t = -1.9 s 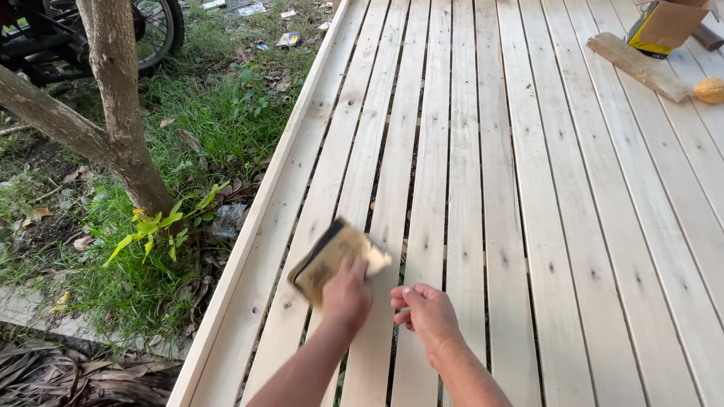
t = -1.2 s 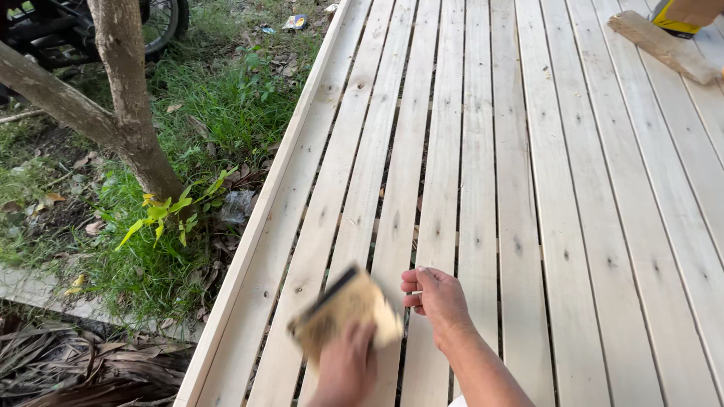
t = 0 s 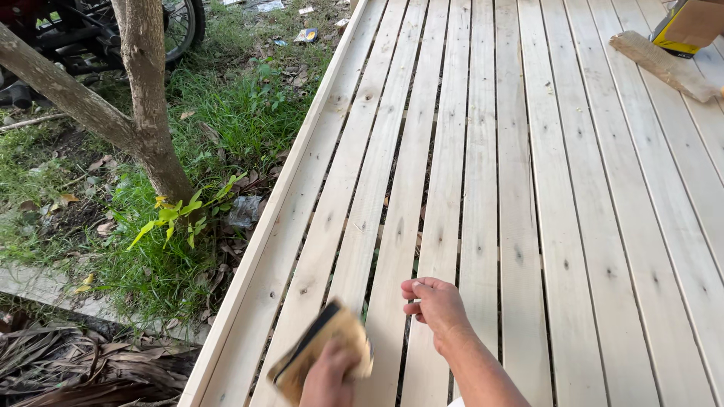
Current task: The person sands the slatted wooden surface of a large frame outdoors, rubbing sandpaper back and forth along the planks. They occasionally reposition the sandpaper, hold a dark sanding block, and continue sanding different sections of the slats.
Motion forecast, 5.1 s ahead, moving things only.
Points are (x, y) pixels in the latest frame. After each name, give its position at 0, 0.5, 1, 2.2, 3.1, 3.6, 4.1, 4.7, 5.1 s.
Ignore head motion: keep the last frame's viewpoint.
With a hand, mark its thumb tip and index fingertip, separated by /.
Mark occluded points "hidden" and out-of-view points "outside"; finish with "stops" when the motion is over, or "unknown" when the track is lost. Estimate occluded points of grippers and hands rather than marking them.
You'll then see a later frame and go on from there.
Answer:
folded tan and black sandpaper: (321, 355) (340, 302) (351, 256) (371, 285) (369, 343) (387, 263) (391, 237) (406, 230) (422, 278)
left hand: (351, 361)/(360, 352) (366, 325)/(370, 309) (378, 270)/(378, 259) (395, 313)/(405, 287) (397, 360)/(402, 340) (412, 282)/(415, 277) (421, 252)/(421, 245) (435, 251)/(441, 242) (452, 304)/(454, 296)
right hand: (416, 287)/(404, 290) (425, 288)/(412, 292) (420, 285)/(408, 292) (465, 271)/(453, 271) (454, 273)/(442, 272) (465, 276)/(453, 274) (469, 279)/(459, 273) (487, 281)/(476, 274) (501, 279)/(492, 272)

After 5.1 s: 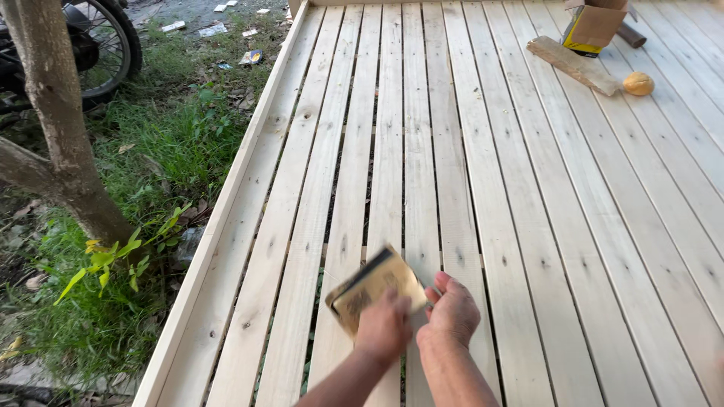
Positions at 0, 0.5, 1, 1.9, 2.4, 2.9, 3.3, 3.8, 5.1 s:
folded tan and black sandpaper: (376, 292) (373, 307) (373, 328) (374, 259) (371, 275) (368, 363) (370, 358) (373, 313) (418, 257)
left hand: (407, 314)/(408, 306) (402, 322)/(406, 312) (401, 350)/(407, 338) (400, 277)/(406, 272) (398, 301)/(404, 293) (403, 372)/(403, 362) (400, 377)/(401, 368) (405, 329)/(404, 328) (436, 246)/(428, 246)
right hand: (450, 282)/(442, 276) (455, 300)/(445, 294) (494, 318)/(483, 316) (493, 315)/(481, 317) (491, 315)/(477, 316) (495, 320)/(485, 324) (490, 321)/(479, 323) (497, 338)/(484, 338) (471, 305)/(462, 311)

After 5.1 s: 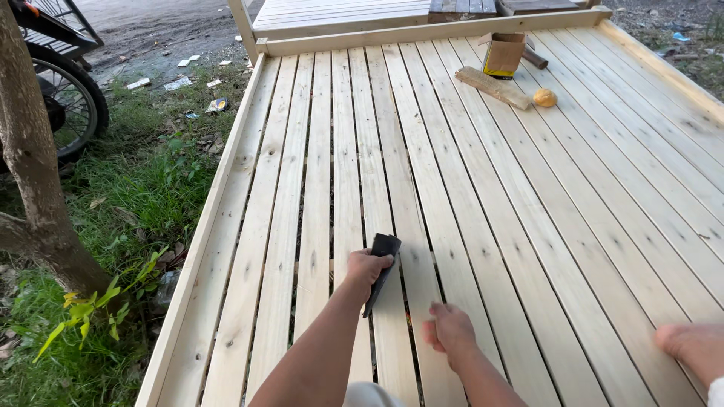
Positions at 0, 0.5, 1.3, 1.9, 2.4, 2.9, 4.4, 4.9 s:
folded tan and black sandpaper: (381, 266) (393, 298) (483, 312) (473, 276) (466, 252) (459, 227) (427, 223) (427, 239)
left hand: (395, 254)/(389, 254) (375, 272)/(378, 269) (380, 278)/(372, 270) (378, 282)/(374, 275) (368, 276)/(341, 251) (368, 258)/(347, 233) stops
right hand: (434, 303)/(429, 310) (416, 277)/(409, 276) (468, 323)/(472, 315) (453, 288)/(453, 283) (441, 261)/(446, 257) (435, 234)/(438, 230) (405, 232)/(408, 229) (404, 247)/(407, 247)

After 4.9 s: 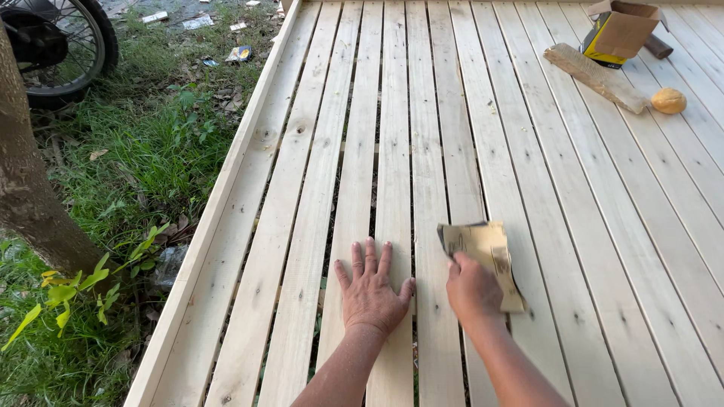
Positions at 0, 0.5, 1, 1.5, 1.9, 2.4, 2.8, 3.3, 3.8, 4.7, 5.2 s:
folded tan and black sandpaper: (482, 262) (478, 344) (538, 358) (544, 318) (576, 267) (582, 268) (594, 328) (561, 365) (519, 347) (489, 277) (569, 314)
right hand: (452, 267)/(454, 266) (451, 369)/(475, 318) (510, 389)/(508, 343) (513, 349)/(517, 309) (536, 282)/(546, 253) (543, 281)/(557, 251) (560, 341)/(571, 309) (530, 365)/(536, 333) (486, 348)/(488, 323) (464, 309)/(462, 278) (533, 327)/(539, 295)

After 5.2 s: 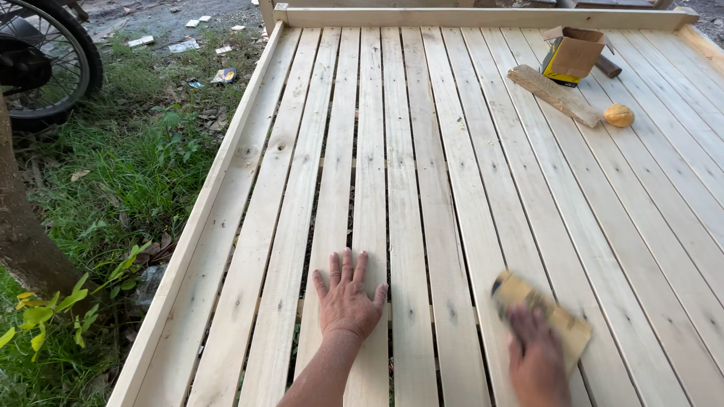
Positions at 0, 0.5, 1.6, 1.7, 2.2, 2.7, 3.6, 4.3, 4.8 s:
folded tan and black sandpaper: (541, 318) (617, 363) (594, 308) (583, 280) (578, 271) (571, 260) (513, 360) (440, 295) (427, 352)
left hand: (383, 285)/(362, 252) (382, 285)/(360, 251) (382, 286)/(361, 253) (382, 286)/(360, 253) (382, 288)/(360, 254) (381, 288)/(359, 254) (383, 285)/(361, 251) (378, 285)/(362, 253) (347, 301)/(342, 267)
right hand: (509, 332)/(513, 301) (580, 368)/(594, 351) (556, 310)/(574, 308) (545, 285)/(567, 282) (542, 274)/(558, 272) (537, 264)/(552, 255) (493, 360)/(507, 353) (419, 329)/(409, 287) (388, 357)/(385, 334)

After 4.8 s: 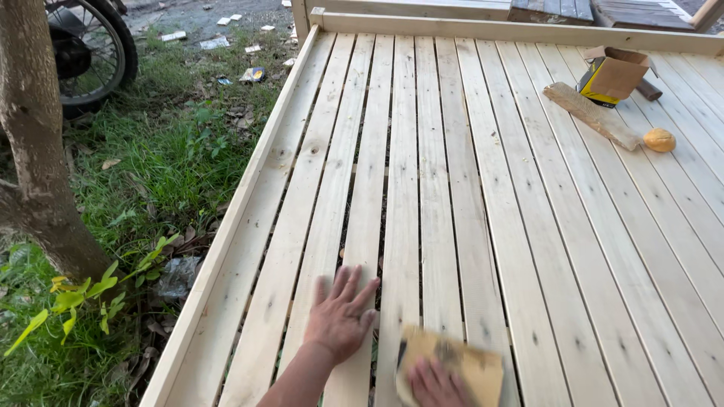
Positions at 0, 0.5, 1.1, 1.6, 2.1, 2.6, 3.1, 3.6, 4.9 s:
folded tan and black sandpaper: (450, 367) (411, 377) (407, 376) (424, 361) (429, 346) (437, 304) (437, 274) (467, 274) (496, 312)
left hand: (372, 309)/(368, 274) (333, 295)/(303, 269) stops
right hand: (409, 369)/(409, 346) (386, 384)/(372, 364) (390, 373)/(375, 353) (401, 370)/(386, 346) (400, 364)/(394, 333) (412, 321)/(412, 292) (412, 304)/(408, 272) (440, 296)/(436, 268) (464, 321)/(464, 291)

